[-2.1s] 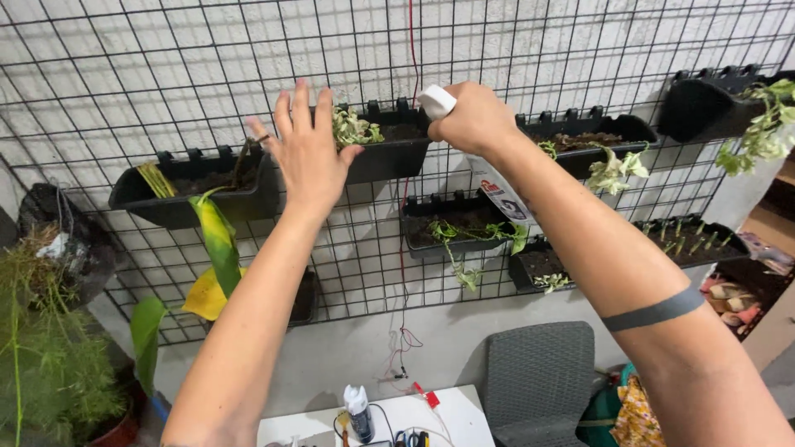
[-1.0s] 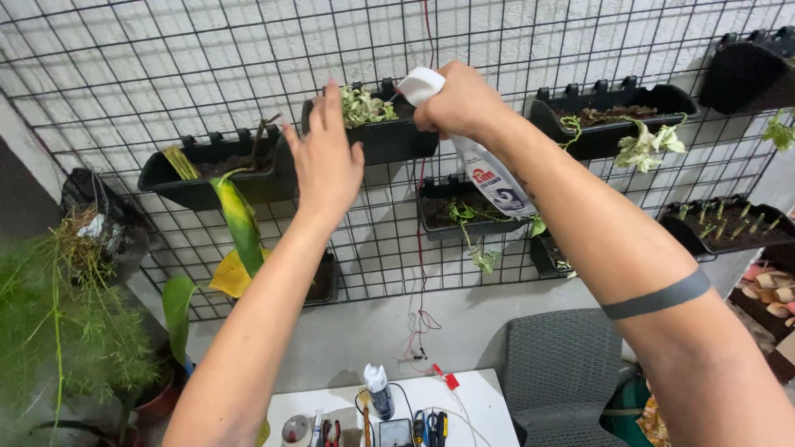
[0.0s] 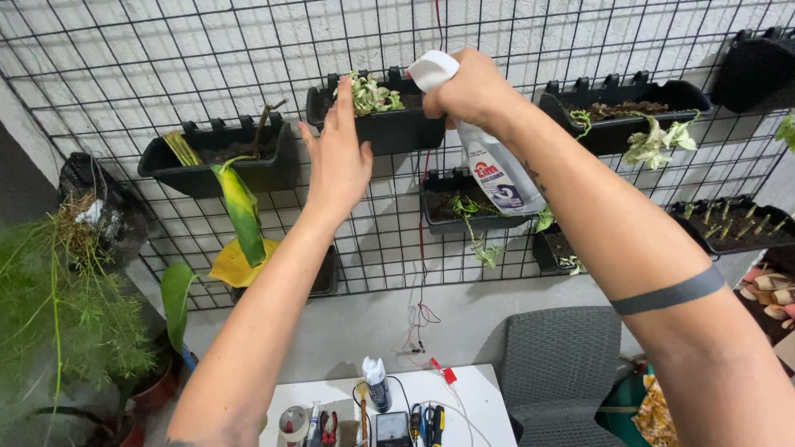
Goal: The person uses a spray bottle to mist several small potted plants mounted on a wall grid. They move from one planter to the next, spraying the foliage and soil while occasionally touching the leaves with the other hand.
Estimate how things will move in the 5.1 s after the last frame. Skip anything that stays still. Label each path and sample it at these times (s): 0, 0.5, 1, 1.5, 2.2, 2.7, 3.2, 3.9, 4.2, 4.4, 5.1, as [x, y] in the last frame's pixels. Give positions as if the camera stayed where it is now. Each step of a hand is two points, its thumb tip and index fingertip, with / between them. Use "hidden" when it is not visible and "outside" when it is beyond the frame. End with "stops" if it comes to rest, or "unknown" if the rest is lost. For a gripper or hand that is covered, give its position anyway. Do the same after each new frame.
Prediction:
white spray bottle: [484, 149] [474, 146] [477, 145] [494, 148] [414, 132] [397, 136] [417, 131] [490, 145] [496, 145] stops
left hand: [363, 146]/[342, 78] [356, 110]/[354, 104] [355, 123]/[349, 88] [321, 101]/[322, 73] [278, 88]/[290, 66] [270, 87]/[283, 63] [283, 90]/[296, 69] [348, 92]/[355, 75] [348, 117]/[357, 101] [360, 164]/[367, 102] [367, 159]/[383, 105]
right hand: [431, 114]/[433, 96] [417, 112]/[419, 88] [421, 112]/[422, 91] [434, 109]/[436, 93] [347, 107]/[351, 93] [336, 102]/[337, 93] [353, 95]/[357, 65] [429, 109]/[431, 88] [440, 110]/[449, 76] [439, 106]/[438, 86] [440, 110]/[435, 89]

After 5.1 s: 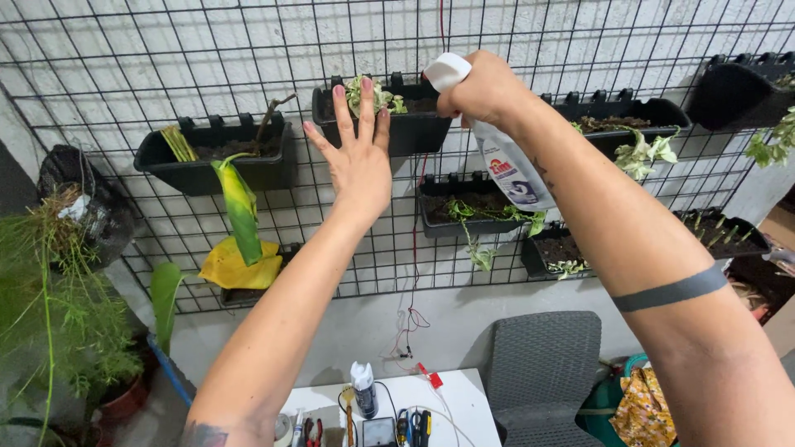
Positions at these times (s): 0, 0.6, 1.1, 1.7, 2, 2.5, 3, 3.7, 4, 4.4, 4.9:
white spray bottle: [498, 150] [483, 152] [475, 150] [479, 150] [478, 154] [470, 151] [465, 152] [477, 167] [587, 188] [782, 192] [777, 169]
left hand: [368, 160]/[385, 108] [367, 160]/[383, 107] [366, 163]/[384, 108] [369, 161]/[385, 108] [366, 159]/[385, 108] [367, 162]/[386, 109] [372, 158]/[388, 108] [380, 163]/[388, 114] [608, 248]/[563, 154] outside/[723, 159] [700, 160]/[688, 135]
right hand: [444, 114]/[439, 94] [435, 119]/[433, 102] [426, 117]/[431, 100] [429, 116]/[423, 99] [428, 122]/[419, 105] [419, 118]/[420, 106] [414, 119]/[413, 105] [443, 114]/[463, 106] [556, 127]/[567, 115] [739, 149]/[731, 133] [730, 136]/[731, 120]

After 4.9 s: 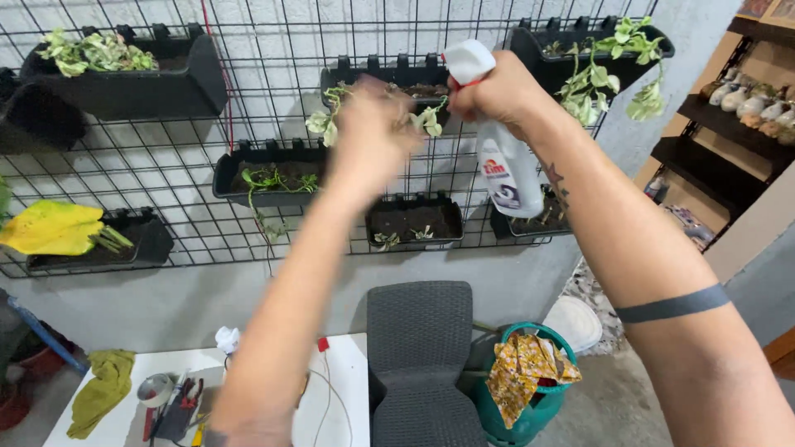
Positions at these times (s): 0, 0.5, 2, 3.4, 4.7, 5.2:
white spray bottle: [497, 147] [496, 139] [480, 130] [480, 128] [541, 129] [540, 128]
left hand: [418, 135]/[414, 107] [356, 106]/[327, 73] [358, 111]/[318, 62] stops
right hand: [453, 109]/[453, 92] [452, 106]/[457, 90] [431, 100]/[430, 84] [430, 109]/[431, 97] [487, 113]/[490, 95] [488, 110]/[490, 97]

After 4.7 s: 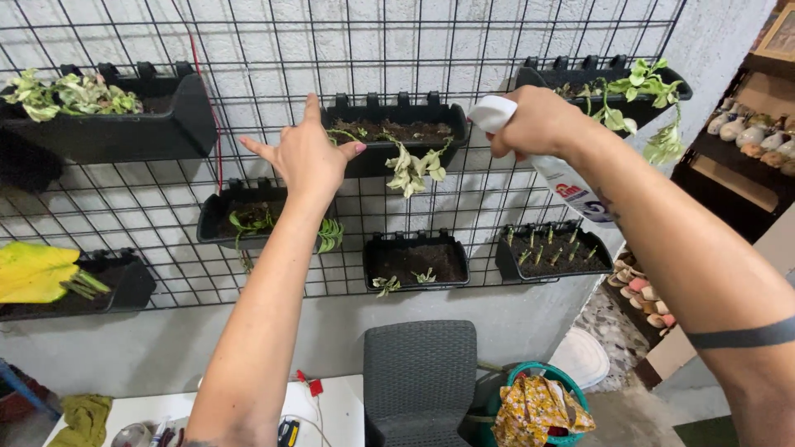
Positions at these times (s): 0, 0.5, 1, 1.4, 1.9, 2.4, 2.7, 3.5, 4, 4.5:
white spray bottle: [554, 174] [554, 174] [538, 168] [514, 168] [488, 166] [474, 165] [462, 165] [458, 169] [482, 174] [477, 178]
left hand: [357, 152]/[309, 104] [358, 150]/[310, 104] [358, 149]/[310, 103] [358, 152]/[311, 104] [359, 152]/[310, 105] [360, 151]/[311, 104] [362, 152]/[311, 105] [364, 149]/[308, 102] [344, 136]/[300, 94] [490, 183]/[401, 114]
right hand: [495, 156]/[497, 137] [497, 154]/[498, 139] [478, 143]/[482, 118] [458, 140]/[459, 123] [435, 137]/[431, 112] [424, 138]/[418, 113] [406, 137]/[397, 116] [404, 144]/[387, 126] [425, 157]/[413, 137] [422, 144]/[426, 135]

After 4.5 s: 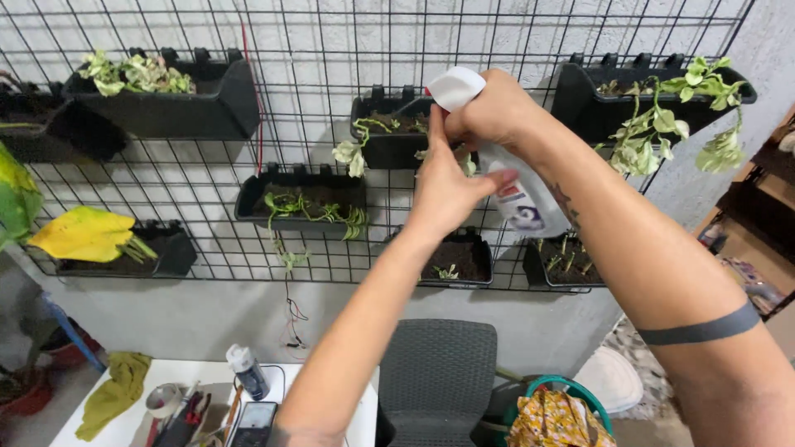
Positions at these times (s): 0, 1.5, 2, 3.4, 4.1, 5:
white spray bottle: [503, 170] [327, 180] [335, 182] [388, 149] [422, 136] [339, 150]
left hand: [514, 175]/[432, 103] [387, 152]/[383, 131] [391, 157]/[404, 125] [445, 135]/[439, 117] [461, 132]/[458, 93] [384, 122]/[378, 103]
right hand: [450, 133]/[455, 124] [474, 131]/[479, 112] [479, 127]/[477, 124] [493, 124]/[495, 114] stops

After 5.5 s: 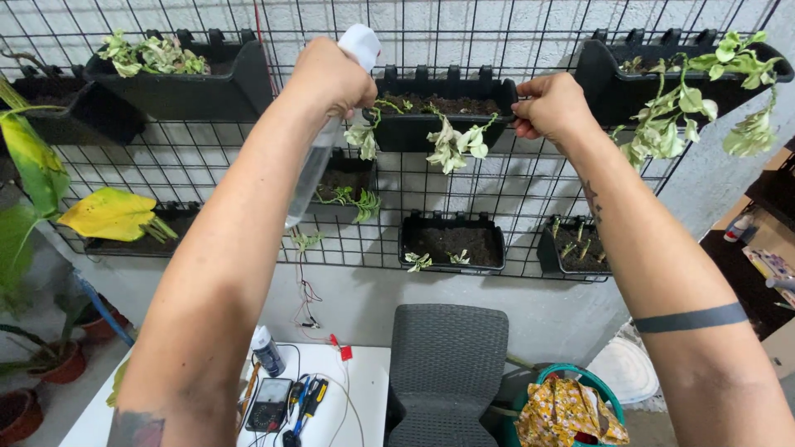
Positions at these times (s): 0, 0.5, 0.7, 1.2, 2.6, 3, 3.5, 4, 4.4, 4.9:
white spray bottle: [320, 139] [319, 139] [328, 139] [364, 133] [302, 143] [301, 141] [321, 135] [363, 133] [394, 124] [429, 122]
left hand: [367, 103]/[362, 86] [370, 116]/[353, 99] [374, 113]/[368, 93] [417, 109]/[409, 91] [356, 125]/[353, 112] [352, 123]/[348, 106] [365, 121]/[364, 95] [405, 122]/[407, 115] [434, 115]/[437, 104] [462, 120]/[463, 94]

